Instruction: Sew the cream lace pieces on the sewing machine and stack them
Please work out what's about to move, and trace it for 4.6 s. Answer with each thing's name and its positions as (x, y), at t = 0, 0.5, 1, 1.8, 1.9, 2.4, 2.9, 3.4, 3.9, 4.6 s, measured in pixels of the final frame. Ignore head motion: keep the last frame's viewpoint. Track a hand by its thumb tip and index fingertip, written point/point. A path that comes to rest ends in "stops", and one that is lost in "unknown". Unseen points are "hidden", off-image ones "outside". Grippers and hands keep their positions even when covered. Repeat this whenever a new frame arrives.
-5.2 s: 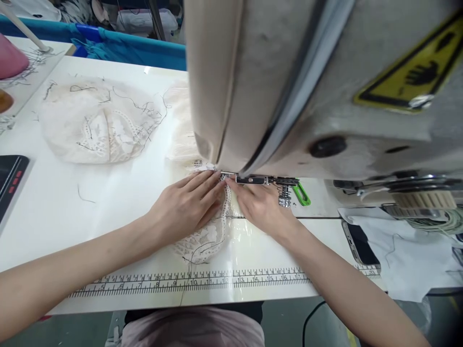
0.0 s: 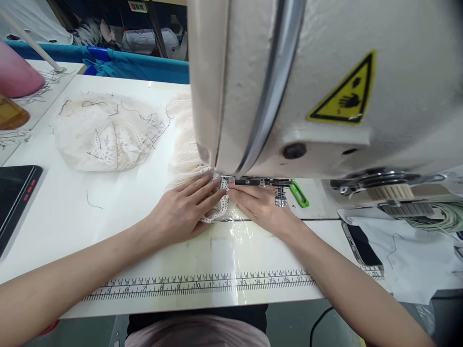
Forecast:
cream lace piece: (203, 190) (203, 187) (200, 184) (198, 181) (199, 181) (200, 179) (201, 179) (201, 176) (199, 174) (199, 172)
left hand: (213, 213)/(226, 191) (211, 209)/(225, 189) (203, 205)/(218, 192) (209, 207)/(217, 188) (210, 207)/(217, 188) (213, 209)/(219, 189) (213, 209)/(224, 188) (207, 208)/(221, 194) (206, 203)/(218, 190) (210, 203)/(223, 190)
right hand: (237, 195)/(227, 194) (235, 191)/(228, 190) (234, 196)/(222, 193) (232, 200)/(222, 203) (233, 200)/(224, 203) (239, 197)/(229, 198) (237, 193)/(234, 192) (237, 196)/(223, 194) (231, 198)/(221, 201) (236, 196)/(222, 198)

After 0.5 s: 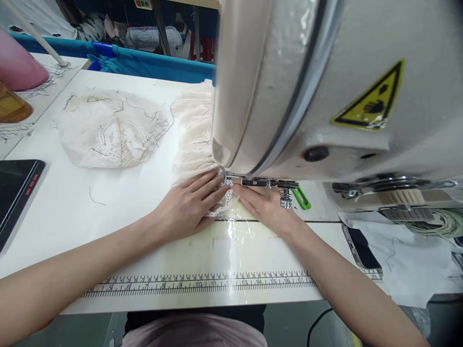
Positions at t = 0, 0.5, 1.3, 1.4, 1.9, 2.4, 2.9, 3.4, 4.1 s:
cream lace piece: (206, 186) (204, 183) (202, 180) (203, 180) (204, 179) (205, 178) (205, 175) (203, 173) (203, 171)
left hand: (215, 209)/(229, 189) (206, 205)/(222, 192) (213, 206)/(221, 188) (213, 207)/(220, 188) (216, 208)/(222, 189) (216, 208)/(227, 188) (211, 207)/(225, 194) (210, 203)/(221, 190) (214, 203)/(226, 190)
right hand: (238, 191)/(232, 190) (237, 196)/(225, 193) (235, 200)/(225, 203) (236, 201)/(227, 203) (242, 197)/(232, 198) (240, 193)/(237, 192) (240, 196)/(226, 194) (235, 198)/(225, 200) (240, 196)/(226, 198)

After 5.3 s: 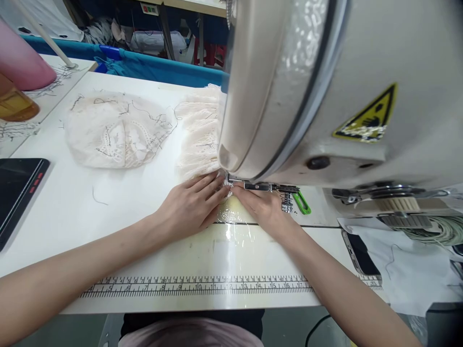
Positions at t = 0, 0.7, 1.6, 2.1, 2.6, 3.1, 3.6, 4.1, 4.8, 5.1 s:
cream lace piece: (207, 171) (204, 169) (204, 166) (202, 158) (208, 154) (208, 154) (208, 154) (208, 154) hidden hidden
cream lace piece: (118, 131) (118, 131) (118, 131) (118, 131) (118, 131) (122, 131) (85, 131) (151, 283) (200, 231) (201, 221)
left hand: (221, 203)/(229, 189) (220, 202)/(224, 189) (220, 200)/(224, 185) (221, 181)/(220, 173) (161, 131)/(168, 111) (111, 140)/(90, 155) outside (205, 204)/(203, 191) (221, 222)/(234, 201) (220, 215)/(232, 192)
right hand: (239, 191)/(228, 189) (229, 205)/(226, 191) (233, 201)/(231, 189) (243, 194)/(237, 188) (245, 204)/(235, 194) (251, 199)/(236, 192) (244, 192)/(239, 189) (243, 190)/(238, 190) (253, 200)/(236, 199) (246, 199)/(233, 195)

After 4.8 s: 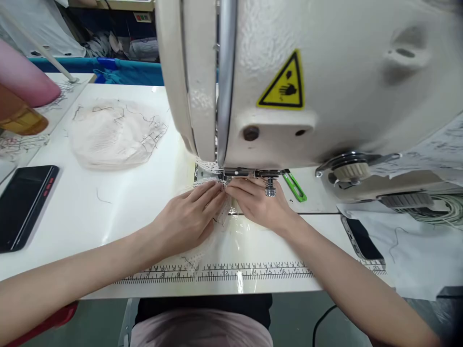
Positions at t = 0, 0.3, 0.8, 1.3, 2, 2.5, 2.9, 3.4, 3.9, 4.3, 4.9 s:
cream lace piece: (198, 224) (199, 214) (200, 208) (198, 206) (199, 201) (206, 186) (207, 186) (206, 186) (207, 187) (208, 185) (203, 176)
left hand: (214, 213)/(226, 192) (214, 206)/(225, 184) (213, 201)/(224, 182) (214, 200)/(224, 180) (176, 239)/(192, 230) (195, 186)/(207, 195) (201, 188)/(213, 191) (205, 194)/(222, 184) (208, 196)/(223, 183) (209, 195)/(223, 182) (199, 194)/(219, 186)
right hand: (244, 190)/(229, 190) (238, 189)/(226, 187) (234, 188)/(224, 182) (242, 189)/(225, 183) (239, 199)/(223, 201) (234, 198)/(222, 197) (231, 195)/(221, 195) (229, 196)/(221, 197) (234, 191)/(227, 193) (236, 188)/(228, 191) (229, 192)/(218, 192)

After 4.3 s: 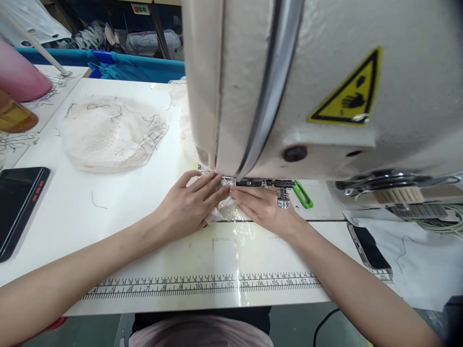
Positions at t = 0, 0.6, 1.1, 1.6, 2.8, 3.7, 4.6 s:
cream lace piece: (210, 189) (205, 180) (203, 179) (203, 176) (203, 174) (199, 178) (200, 179)
left hand: (212, 202)/(228, 188) (202, 201)/(223, 193) (207, 205)/(222, 190) (210, 209)/(221, 190) (209, 201)/(222, 196) unknown
right hand: (241, 195)/(233, 197) (234, 198)/(222, 198) (237, 199)/(227, 201) (236, 196)/(229, 197) (240, 193)/(228, 190) (218, 214)/(216, 217) (216, 221)/(216, 223)

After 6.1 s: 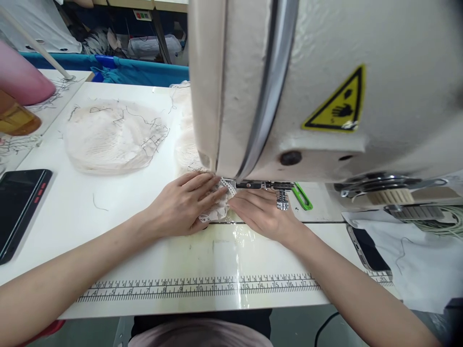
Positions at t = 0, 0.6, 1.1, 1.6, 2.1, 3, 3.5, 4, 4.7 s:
cream lace piece: (203, 178) (199, 172) (199, 168) (197, 165) (197, 163) (195, 161) (196, 161) (194, 160) (199, 156)
left hand: (209, 212)/(225, 190) (214, 210)/(219, 202) (210, 200)/(215, 195) (212, 203)/(220, 191) (213, 205)/(225, 192) (212, 200)/(221, 191) (215, 199)/(223, 186) (215, 200)/(221, 185) (194, 170)/(189, 167)
right hand: (239, 202)/(232, 205) (234, 205)/(226, 209) (235, 200)/(226, 205) (236, 198)/(225, 198) (237, 192)/(228, 191) (233, 199)/(229, 192) (229, 203)/(224, 189) (226, 202)/(224, 186) (245, 200)/(228, 192)

